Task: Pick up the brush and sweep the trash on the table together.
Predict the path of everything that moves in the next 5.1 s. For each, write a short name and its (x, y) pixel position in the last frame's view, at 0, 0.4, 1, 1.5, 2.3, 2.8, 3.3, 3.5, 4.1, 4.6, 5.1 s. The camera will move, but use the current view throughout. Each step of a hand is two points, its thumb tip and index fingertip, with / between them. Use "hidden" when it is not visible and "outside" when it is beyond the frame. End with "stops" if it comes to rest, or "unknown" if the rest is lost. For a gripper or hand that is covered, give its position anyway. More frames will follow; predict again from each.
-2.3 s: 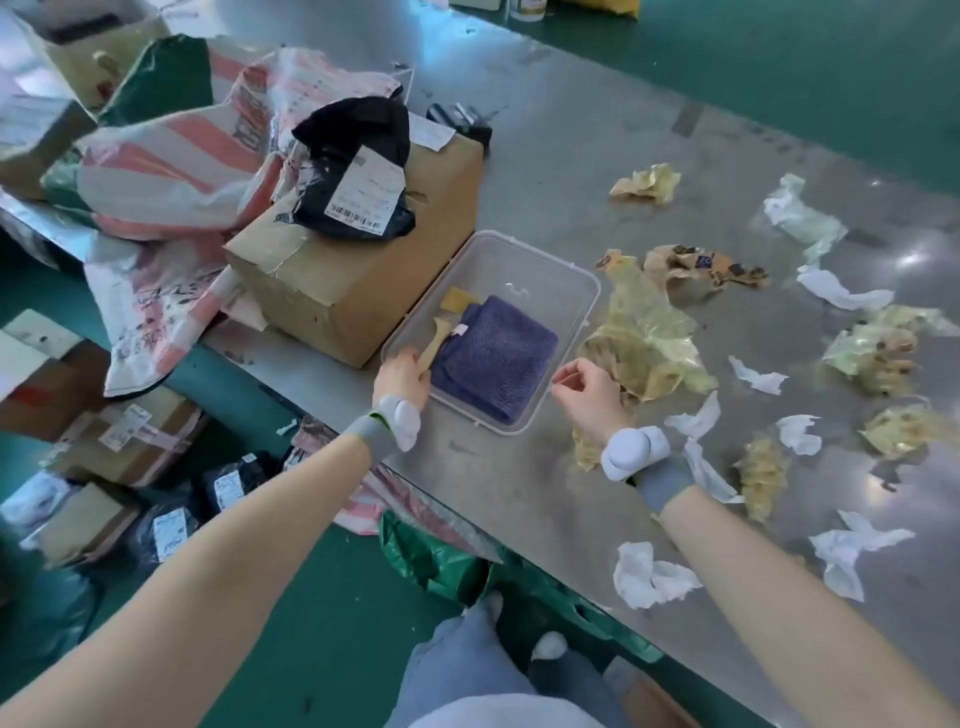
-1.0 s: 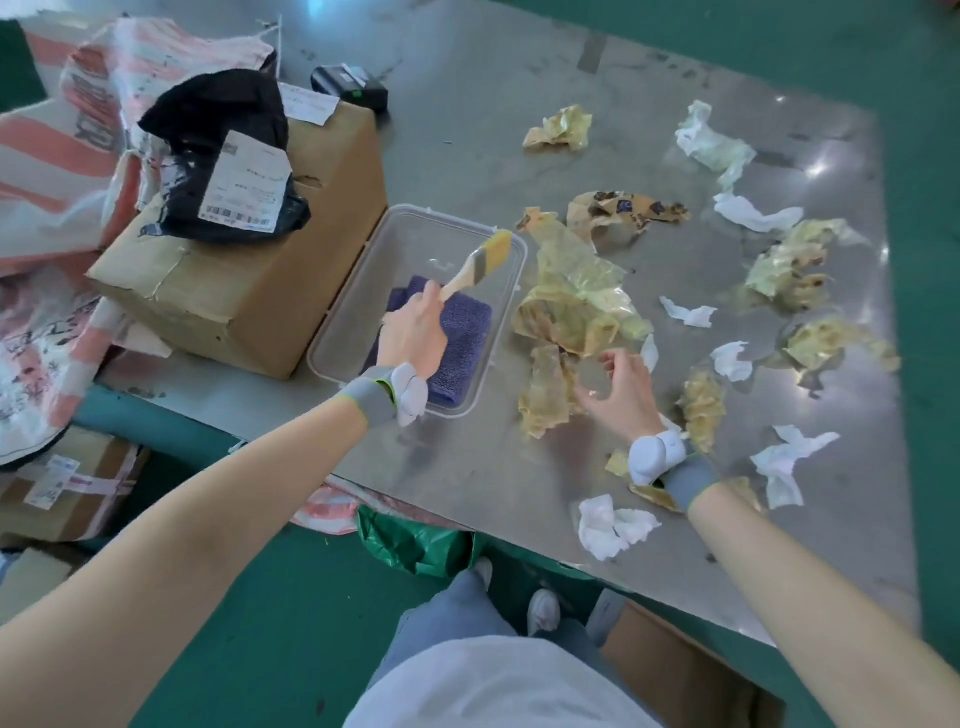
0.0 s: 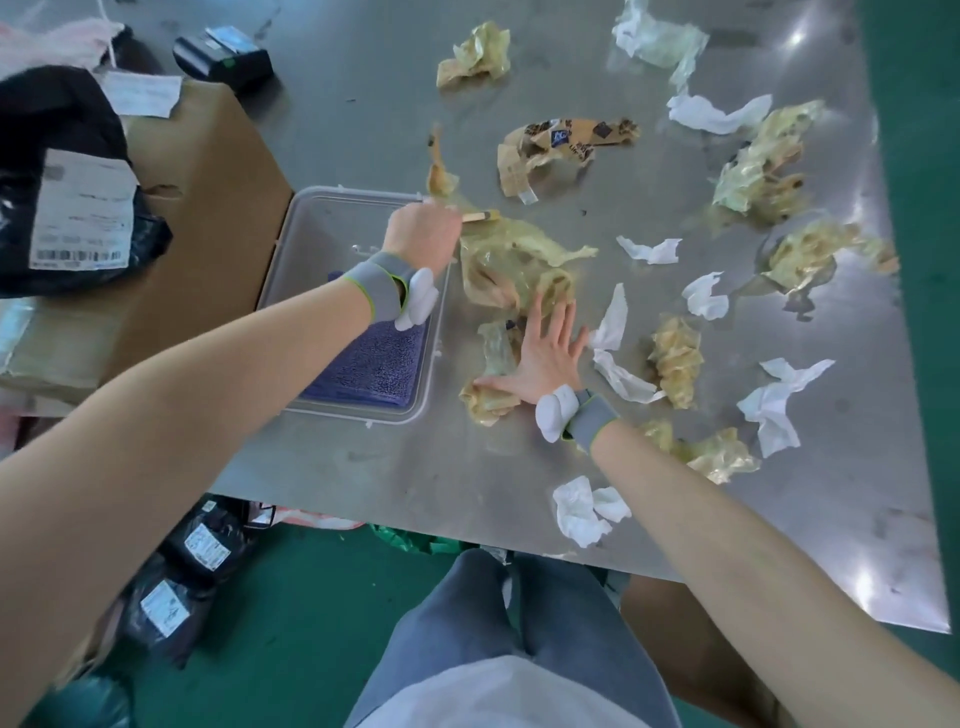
wooden paintbrush with yellow bristles: (473, 218) (464, 257) (474, 310) (511, 295) (635, 217) (672, 243) (636, 301) (623, 313) (638, 284) (687, 248) (655, 287)
large crumpled yellow tape sheet: (513, 270) (520, 273) (499, 305) (585, 252) (699, 308) (690, 300) (658, 315) (639, 321) (671, 283) (759, 250) (759, 290)
small brownish tape wad: (677, 360) (677, 360) (677, 360) (677, 360) (677, 360) (677, 360) (677, 360) (677, 360) (678, 365) (719, 338) (718, 366)
crumpled yellow-brown tape strip: (702, 450) (702, 450) (702, 450) (702, 450) (702, 450) (702, 450) (702, 450) (702, 450) (702, 450) (657, 445) (631, 438)
long twisted white tissue: (612, 348) (612, 348) (612, 348) (612, 348) (612, 348) (612, 348) (612, 348) (612, 348) (654, 342) (688, 312) (682, 343)
small white tissue scrap: (650, 251) (650, 251) (650, 251) (650, 251) (650, 251) (678, 247) hidden hidden hidden hidden hidden
left hand: (426, 227)/(435, 223) (425, 266)/(436, 257) (427, 314)/(426, 317) (461, 314)/(460, 314) (590, 242)/(591, 232) (617, 246)/(621, 242) (591, 293)/(591, 302) (580, 306)/(582, 319) (602, 275)/(597, 291) (633, 239)/(633, 252) (598, 284)/(602, 292)
right hand: (473, 380)/(544, 291) (496, 353)/(554, 252) (516, 323)/(497, 276) (593, 273)/(599, 225) (726, 338)/(739, 303) (650, 366)/(726, 274) (622, 369)/(680, 276) (621, 358)/(648, 301) (706, 308)/(693, 283) (783, 278)/(779, 249) (794, 319)/(790, 302)

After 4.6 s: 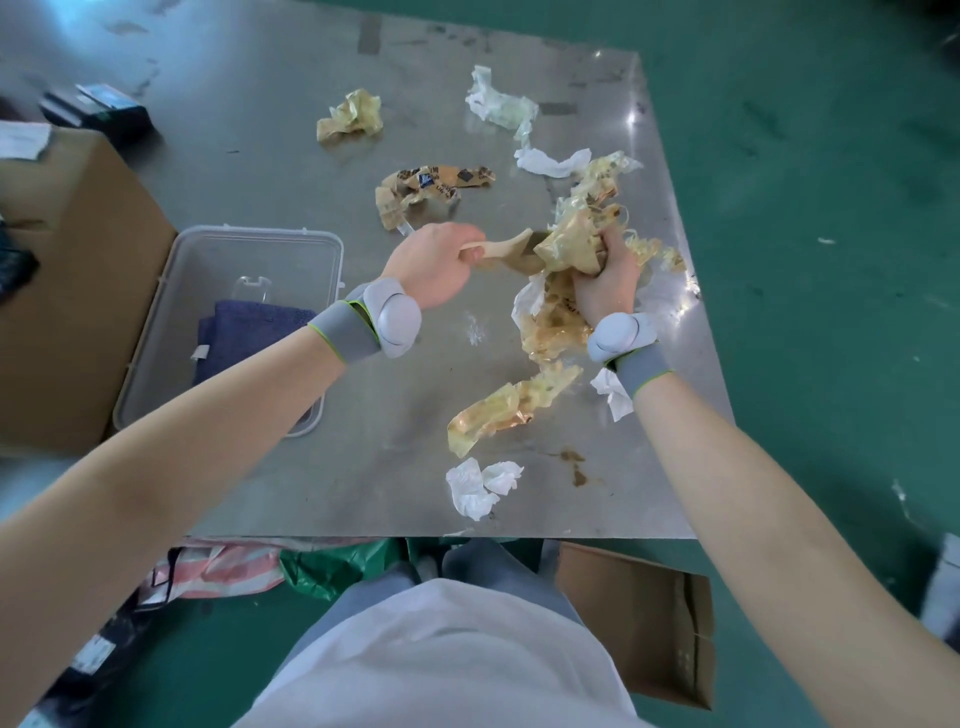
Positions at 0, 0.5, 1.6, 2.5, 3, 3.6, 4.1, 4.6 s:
wooden paintbrush with yellow bristles: (510, 249) (492, 280) (822, 517) (687, 643) (646, 610) (636, 634) (621, 602) (647, 624)
large crumpled yellow tape sheet: (570, 252) (577, 280) (838, 536) (661, 670) (622, 647) (616, 626) (607, 628) (607, 628)
small brownish tape wad: (555, 323) (551, 346) (827, 595) hidden hidden hidden hidden hidden
long twisted white tissue: (528, 303) (513, 331) hidden hidden hidden hidden hidden hidden
left hand: (468, 244)/(473, 256) (447, 281)/(455, 290) (811, 512)/(798, 522) (677, 631)/(667, 639) (633, 600)/(627, 598) (626, 616)/(620, 618) (608, 590)/(600, 592) (612, 633)/(622, 642)
right hand: (586, 270)/(580, 248) (597, 298)/(591, 285) (907, 589)/(912, 579) (695, 693)/(698, 691) (650, 658)/(648, 664) (674, 651)/(635, 637) (654, 656)/(630, 650) (666, 696)/(663, 694)

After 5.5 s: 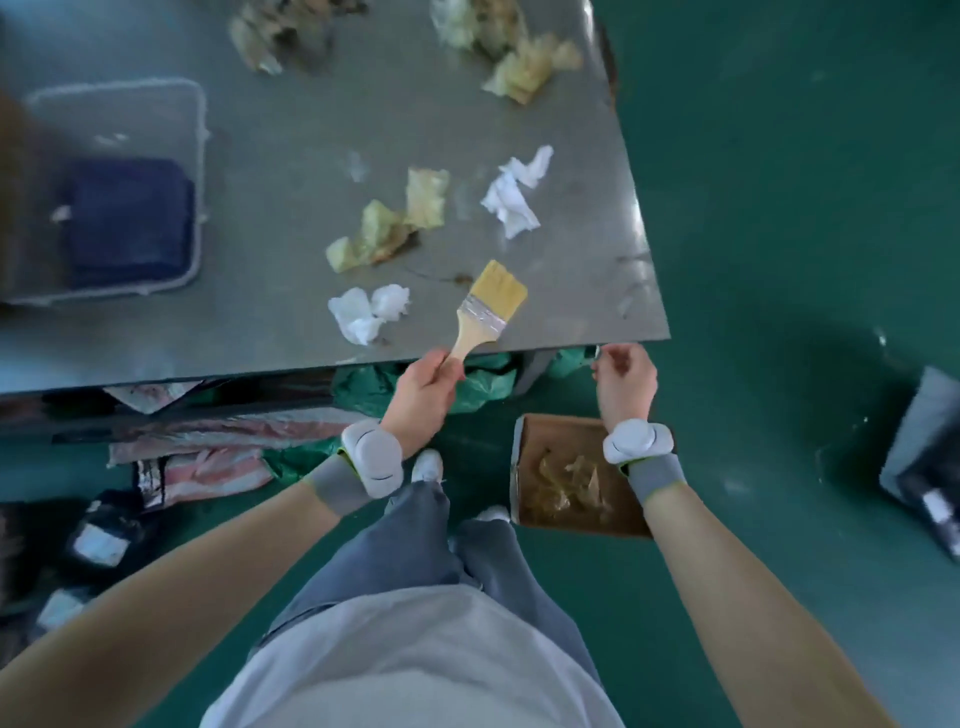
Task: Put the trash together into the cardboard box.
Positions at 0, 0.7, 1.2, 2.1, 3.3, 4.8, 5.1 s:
wooden paintbrush with yellow bristles: (483, 315) (275, 332) (310, 317) (308, 221) (369, 138) (410, 175) (382, 144)
crumpled yellow-brown tape strip: (387, 225) (387, 225) (387, 225) (387, 225) (408, 200) (420, 185) (425, 192)
crumpled white tissue ball: (367, 311) (265, 302) (274, 281) (489, 125) (460, 98) hidden hidden
winged crumpled white tissue: (514, 192) (514, 192) (514, 192) (509, 197) (470, 145) (450, 205) (455, 216)
left hand: (452, 364)/(457, 382) (265, 374)/(282, 388) (280, 350)/(297, 366) (290, 254)/(295, 273) (339, 176)/(342, 198) (378, 195)/(386, 209) (350, 167)/(358, 187)
right hand: (608, 361)/(600, 354) (356, 342)/(361, 288) (389, 308)/(366, 290) (531, 189)/(530, 142) (439, 220)/(456, 141) (427, 223)/(431, 180) (430, 207)/(439, 177)

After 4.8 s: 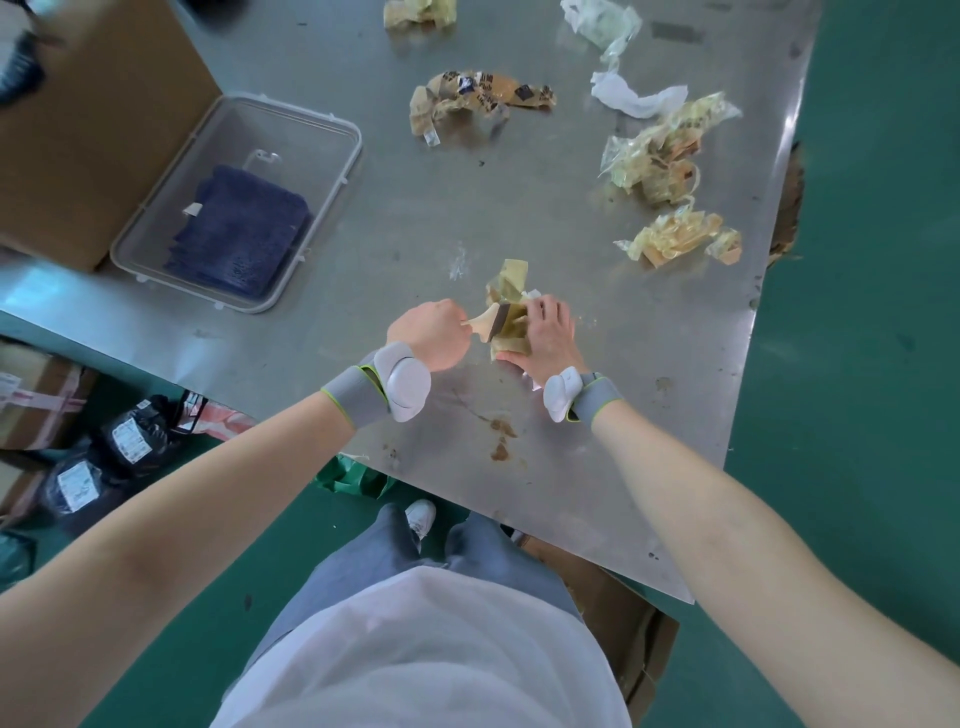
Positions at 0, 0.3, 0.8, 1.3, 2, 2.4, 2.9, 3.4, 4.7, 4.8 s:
wooden paintbrush with yellow bristles: (492, 321) (479, 282) (541, 216) (626, 197) (643, 226) (664, 248) (748, 446) outside (591, 634) (587, 653)
crumpled yellow-brown tape strip: (513, 308) (519, 308) (676, 213) (737, 212) (710, 241) (736, 278) (840, 451) outside (558, 667) (556, 667)
winged crumpled white tissue: (534, 338) (534, 350) (570, 306) stops
crumpled yellow tape wad: (679, 236) (679, 236) (672, 247) (669, 254) (658, 270) (674, 297) (745, 460) (689, 718) (541, 642) (538, 649)
left hand: (452, 327)/(452, 345) (436, 295)/(437, 311) (504, 239)/(503, 253) (591, 205)/(586, 219) (619, 234)/(620, 239) (628, 253)/(634, 273) (699, 436)/(702, 457) (697, 721)/outside (575, 620)/(564, 622) (574, 632)/(561, 632)
right hand: (497, 354)/(524, 312) (507, 340)/(533, 313) (644, 232)/(677, 234) (707, 214)/(745, 214) (675, 231)/(701, 236) (703, 273)/(730, 277) (799, 471)/(821, 472) outside (608, 696)/(583, 681) (606, 695)/(583, 680)

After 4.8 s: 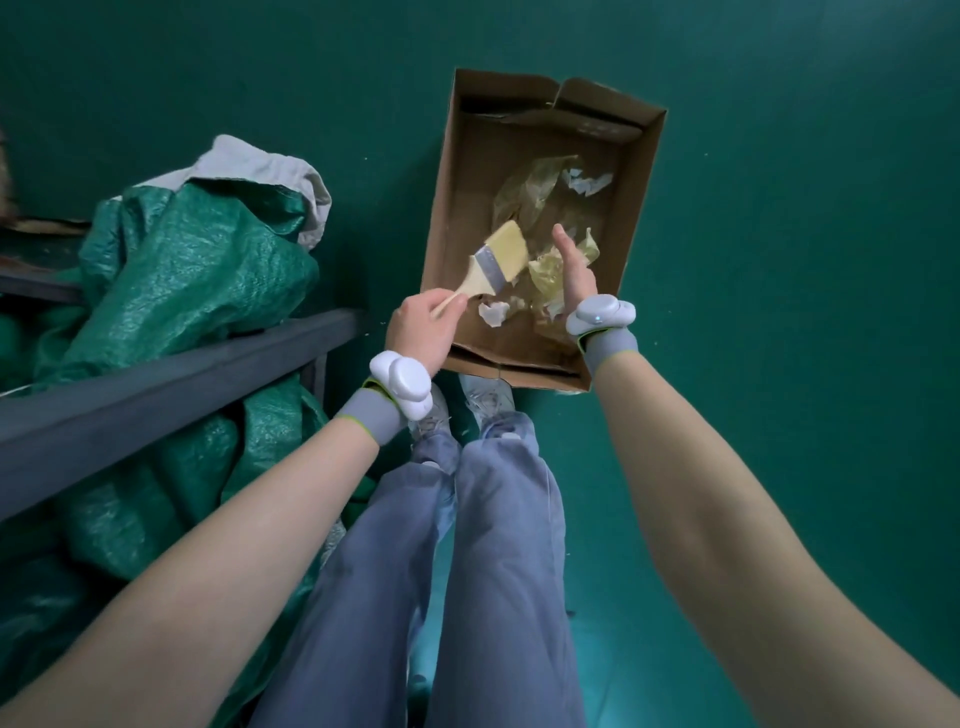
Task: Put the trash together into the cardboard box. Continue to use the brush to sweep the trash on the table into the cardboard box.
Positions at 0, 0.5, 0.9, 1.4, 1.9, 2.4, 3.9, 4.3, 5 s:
wooden paintbrush with yellow bristles: (489, 267) (516, 275) (489, 281) (366, 378) hidden hidden hidden hidden hidden
left hand: (460, 299)/(466, 320) (495, 294)/(491, 309) (464, 306)/(461, 326) (350, 436)/(347, 526) unknown
right hand: (553, 218)/(551, 246) (554, 231)/(534, 261) (571, 282)/(555, 300) (567, 389)/(559, 396) (133, 440)/(146, 375) unknown

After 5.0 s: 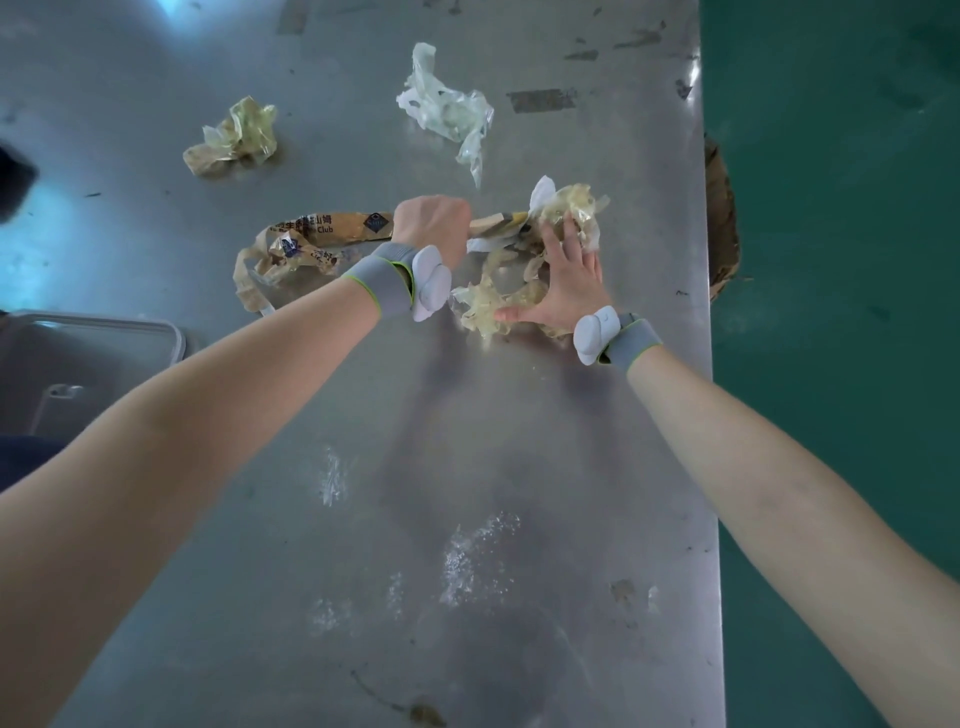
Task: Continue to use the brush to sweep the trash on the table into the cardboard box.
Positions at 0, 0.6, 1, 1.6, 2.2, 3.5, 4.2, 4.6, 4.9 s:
wooden paintbrush with yellow bristles: (495, 225) (492, 277) (480, 268) (459, 157) (436, 92) (495, 276) (483, 270) (501, 327) (507, 427)
long yellowish clear tape clump: (528, 270) (524, 275) (531, 264) (544, 207) (543, 184) (550, 276) (539, 283) (552, 328) (563, 419)
curved white tissue strip: (528, 207) (507, 236) hidden hidden hidden hidden hidden hidden hidden
pale green-white plastic scrap: (446, 110) (446, 110) (446, 110) (446, 110) (449, 113) (506, 240) (514, 248) (527, 283) (549, 354)
left hand: (440, 233)/(449, 238) (455, 272)/(457, 285) (439, 269)/(440, 279) (427, 184)/(421, 198) (402, 119)/(408, 126) (461, 289)/(456, 300) (456, 273)/(449, 288) (474, 337)/(462, 353) (478, 436)/(462, 459)
right hand: (494, 315)/(545, 219) (497, 314)/(528, 257) (522, 288)/(520, 277) (534, 219)/(540, 215) (544, 200)/(541, 193) (531, 296)/(545, 233) (520, 295)/(550, 227) (541, 348)/(550, 275) (544, 457)/(572, 374)

